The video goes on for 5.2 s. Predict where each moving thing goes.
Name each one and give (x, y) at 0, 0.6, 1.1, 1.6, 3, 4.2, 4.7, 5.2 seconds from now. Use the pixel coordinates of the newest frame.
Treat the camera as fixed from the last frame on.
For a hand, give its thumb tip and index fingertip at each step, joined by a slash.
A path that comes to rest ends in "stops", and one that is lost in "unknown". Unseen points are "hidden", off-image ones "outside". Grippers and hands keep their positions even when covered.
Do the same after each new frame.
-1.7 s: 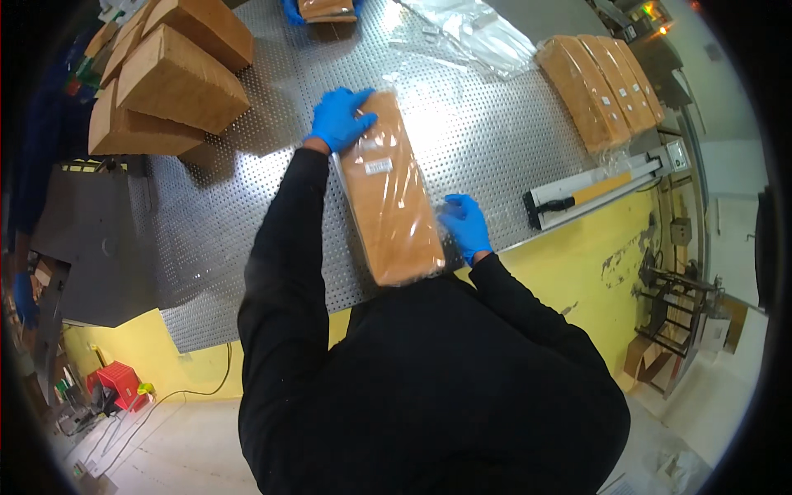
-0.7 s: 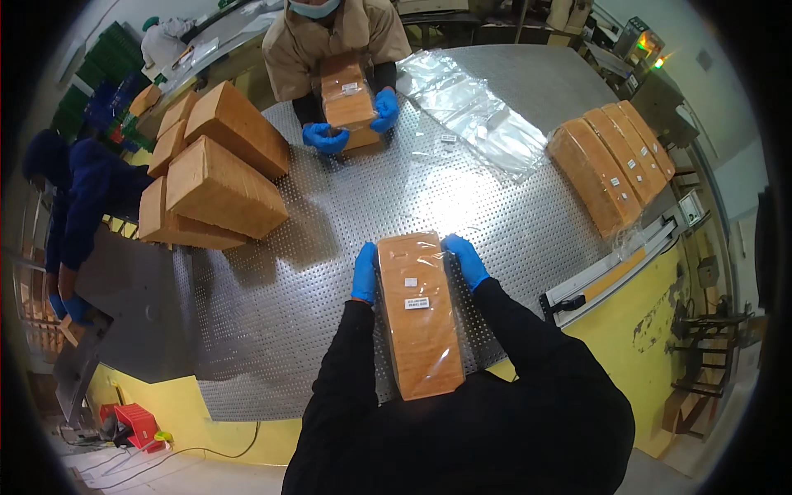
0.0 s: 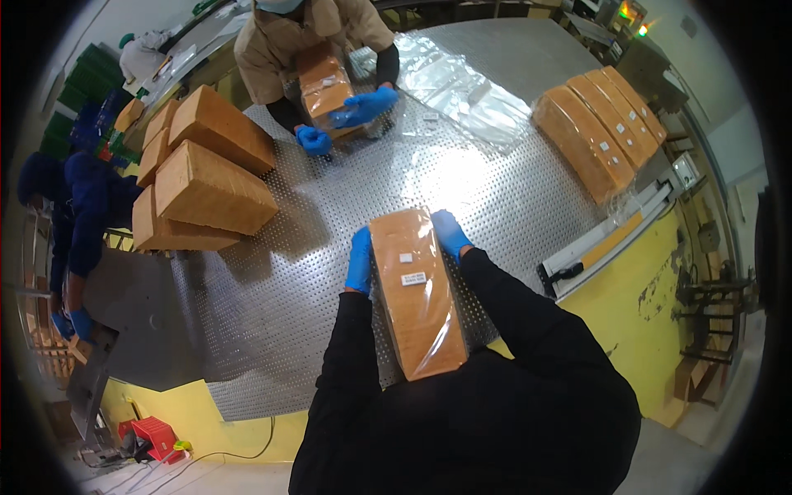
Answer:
bread loaf wrapped in clear plastic: (416, 292) (418, 292) (470, 231) (541, 191) (534, 181) stops
tall golden bread loaf: (213, 189) (213, 189) (213, 189) (213, 189) (213, 189) (214, 188) (238, 209) (264, 249)
clear plastic bag with white labels: (423, 129) (423, 129) (423, 129) (423, 129) (313, 321) (256, 342) (238, 349) (206, 376)
left hand: (366, 233)/(378, 234) (365, 223)/(363, 222) (377, 212)/(376, 215) (472, 186)/(466, 186) (321, 372)/(303, 357) (283, 388)/(270, 375) (267, 386)/(256, 374) (221, 351)/(209, 344)
right hand: (428, 223)/(431, 222) (453, 365)/(447, 361) (519, 246)/(520, 241) (579, 202)/(587, 199) (208, 208)/(208, 191) (169, 183)/(165, 164) (206, 169)/(214, 145) (280, 189)/(276, 169)

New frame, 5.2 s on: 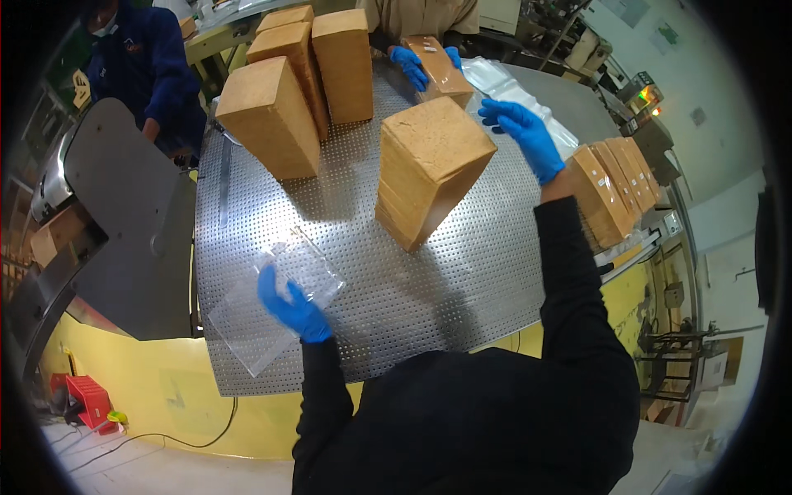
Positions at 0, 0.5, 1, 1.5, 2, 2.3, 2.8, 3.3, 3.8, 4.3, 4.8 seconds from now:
tall golden bread loaf: (428, 168) (434, 170) (427, 171) (459, 194) (493, 225) stops
clear plastic bag with white labels: (275, 301) (275, 301) (275, 301) (275, 301) (294, 312) (351, 331) (374, 351) (413, 354) (420, 343) (422, 335) (307, 313)
left hand: (294, 278)/(276, 267) (384, 117)/(396, 110) (366, 189)/(369, 177) (410, 247)/(405, 237) (360, 322)/(345, 302) (403, 351)/(405, 328) (410, 335)/(404, 337) (469, 352)/(465, 352) (484, 341)/(471, 342) (328, 328)/(299, 319) (322, 351)/(315, 343)
right hand: (501, 121)/(489, 106) (490, 159)/(491, 142) (474, 163)/(458, 156) (469, 246)/(458, 238) (451, 326)/(443, 323) (396, 313)/(389, 294) (416, 315)/(416, 309) (463, 331)/(460, 330) (482, 326)/(473, 317) (488, 315)/(478, 318) (468, 327)/(455, 326)

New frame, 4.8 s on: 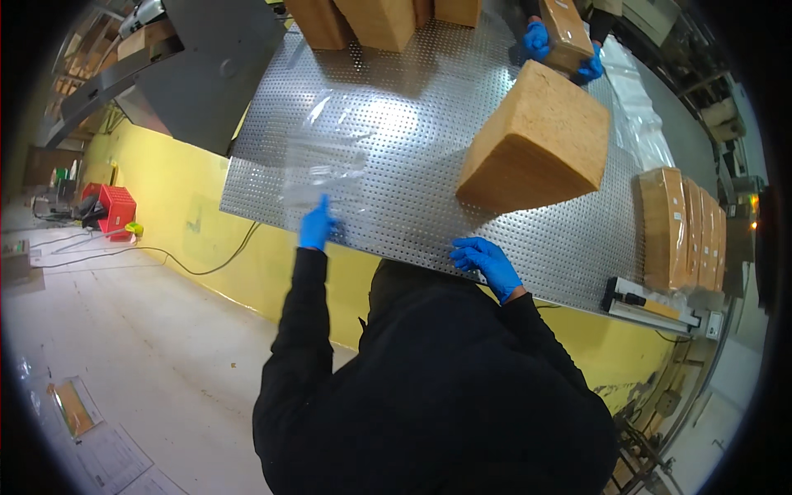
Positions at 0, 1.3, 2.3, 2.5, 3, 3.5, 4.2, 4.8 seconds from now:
clear plastic bag with white labels: (327, 158) (394, 169) (393, 204) (375, 197) (317, 305) (417, 276) (485, 238) (521, 137)
left hand: (328, 207)/(326, 198) (432, 255)/(426, 246) (375, 265)/(378, 257) (380, 259)/(409, 267) (305, 216)/(311, 226) (421, 190)/(422, 186) (500, 122)/(494, 133) (516, 64)/(525, 60)
right hand: (469, 251)/(458, 244) (425, 238)/(438, 245) (448, 211)/(435, 203) (387, 240)/(377, 234) (462, 297)/(466, 286) (590, 286)/(581, 279) (628, 204)/(622, 212) (601, 126)/(599, 114)

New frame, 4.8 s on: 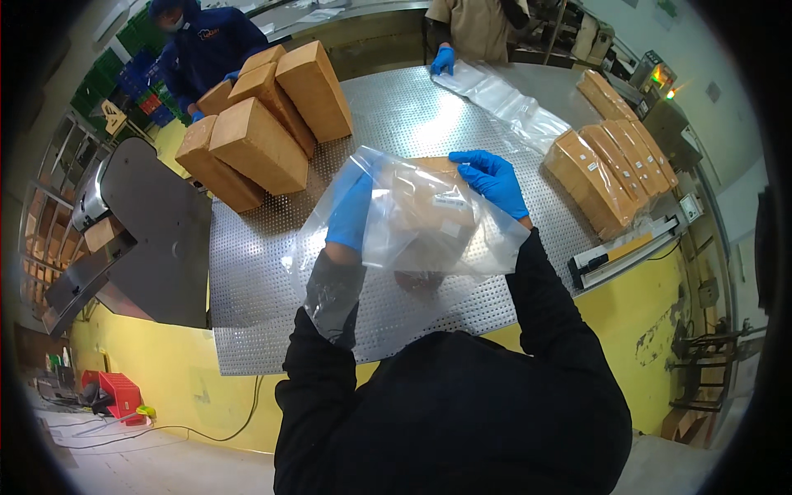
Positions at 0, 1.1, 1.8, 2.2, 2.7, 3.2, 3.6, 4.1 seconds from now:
clear plastic bag with white labels: (402, 225) (399, 207) (413, 189) (413, 196) (415, 203) (399, 204) (400, 201) (402, 209)
left hand: (373, 170)/(380, 160) (365, 164)/(374, 157) (369, 202)/(373, 181) (381, 231)/(369, 205) (382, 239)/(370, 221) (361, 243)/(351, 223) (365, 249)/(352, 232) (369, 263)/(353, 249)
right hand: (461, 168)/(454, 160) (460, 157)/(450, 161) (477, 203)/(461, 191) (484, 203)/(467, 192) (473, 213)/(463, 202) (459, 200)/(459, 188) (452, 192)/(449, 187) (447, 188)/(444, 185)

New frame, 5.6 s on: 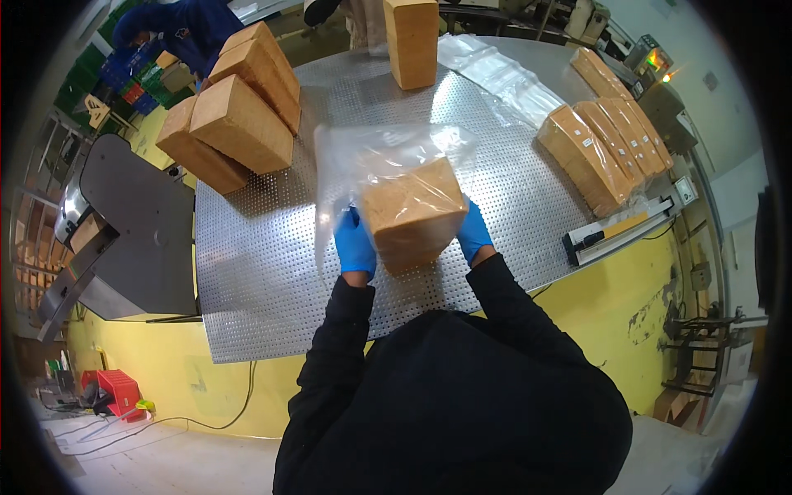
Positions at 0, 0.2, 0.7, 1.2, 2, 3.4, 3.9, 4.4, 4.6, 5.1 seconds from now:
tall golden bread loaf: (413, 214) (413, 214) (413, 214) (413, 214) (413, 214) (393, 215) (415, 213) (533, 249) (554, 265) (542, 232)
clear plastic bag with white labels: (389, 183) (373, 189) (395, 211) (393, 212) (397, 228) (399, 207) (411, 212) (525, 248) (547, 260) (531, 231)
left hand: (357, 207)/(363, 198) (357, 218)/(354, 205) (363, 220)/(360, 209) (362, 236)/(360, 226) (353, 255)/(351, 249) (366, 247)/(360, 234) (374, 245)/(377, 237) (463, 278)/(468, 267) (499, 290)/(505, 248) (537, 258)/(528, 216)
right hand: (445, 197)/(436, 194) (444, 204)/(435, 200) (443, 223)/(436, 225) (434, 243)/(427, 236) (419, 252)/(421, 255) (442, 236)/(430, 227) (460, 256)/(448, 256) (521, 294)/(513, 285) (531, 300)/(526, 292) (533, 285)/(519, 278)

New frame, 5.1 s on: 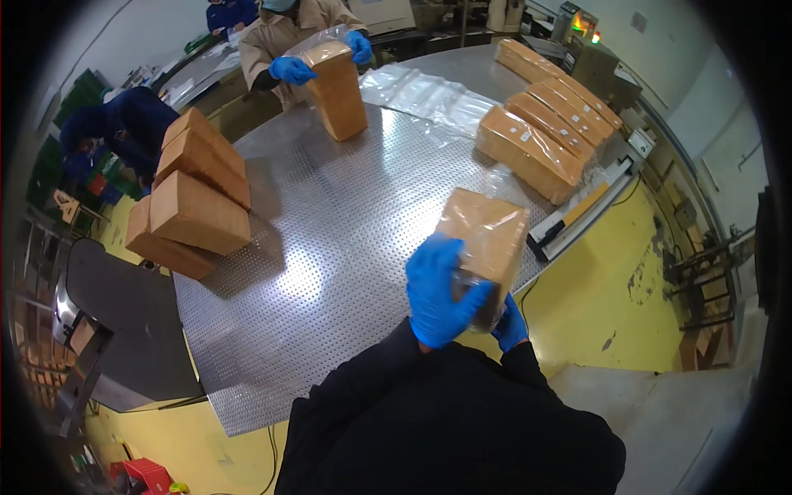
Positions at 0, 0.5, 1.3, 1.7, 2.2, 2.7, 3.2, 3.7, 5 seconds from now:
tall golden bread loaf: (480, 254) (398, 247) (378, 242) (359, 231) (360, 230) (360, 230) (360, 230) (362, 234) (467, 282)
clear plastic bag with white labels: (481, 249) (398, 247) (378, 242) (370, 239) (377, 248) (370, 243) (374, 249) (370, 243) (468, 284)
left hand: (479, 281)/(459, 245) (316, 226)/(325, 221) (463, 265)/(462, 256) (465, 296)/(470, 291) (409, 333)/(411, 309) (432, 304)/(434, 286) (408, 328)/(399, 327) (447, 337)/(448, 313) (432, 263)/(406, 230)
right hand: (505, 295)/(491, 291) (463, 272)/(447, 275) (456, 273)/(441, 273) (438, 272)/(423, 273) (492, 283)/(486, 286) (431, 287)/(434, 278) (416, 292)/(413, 283) (420, 287)/(421, 285) (518, 324)/(512, 323)

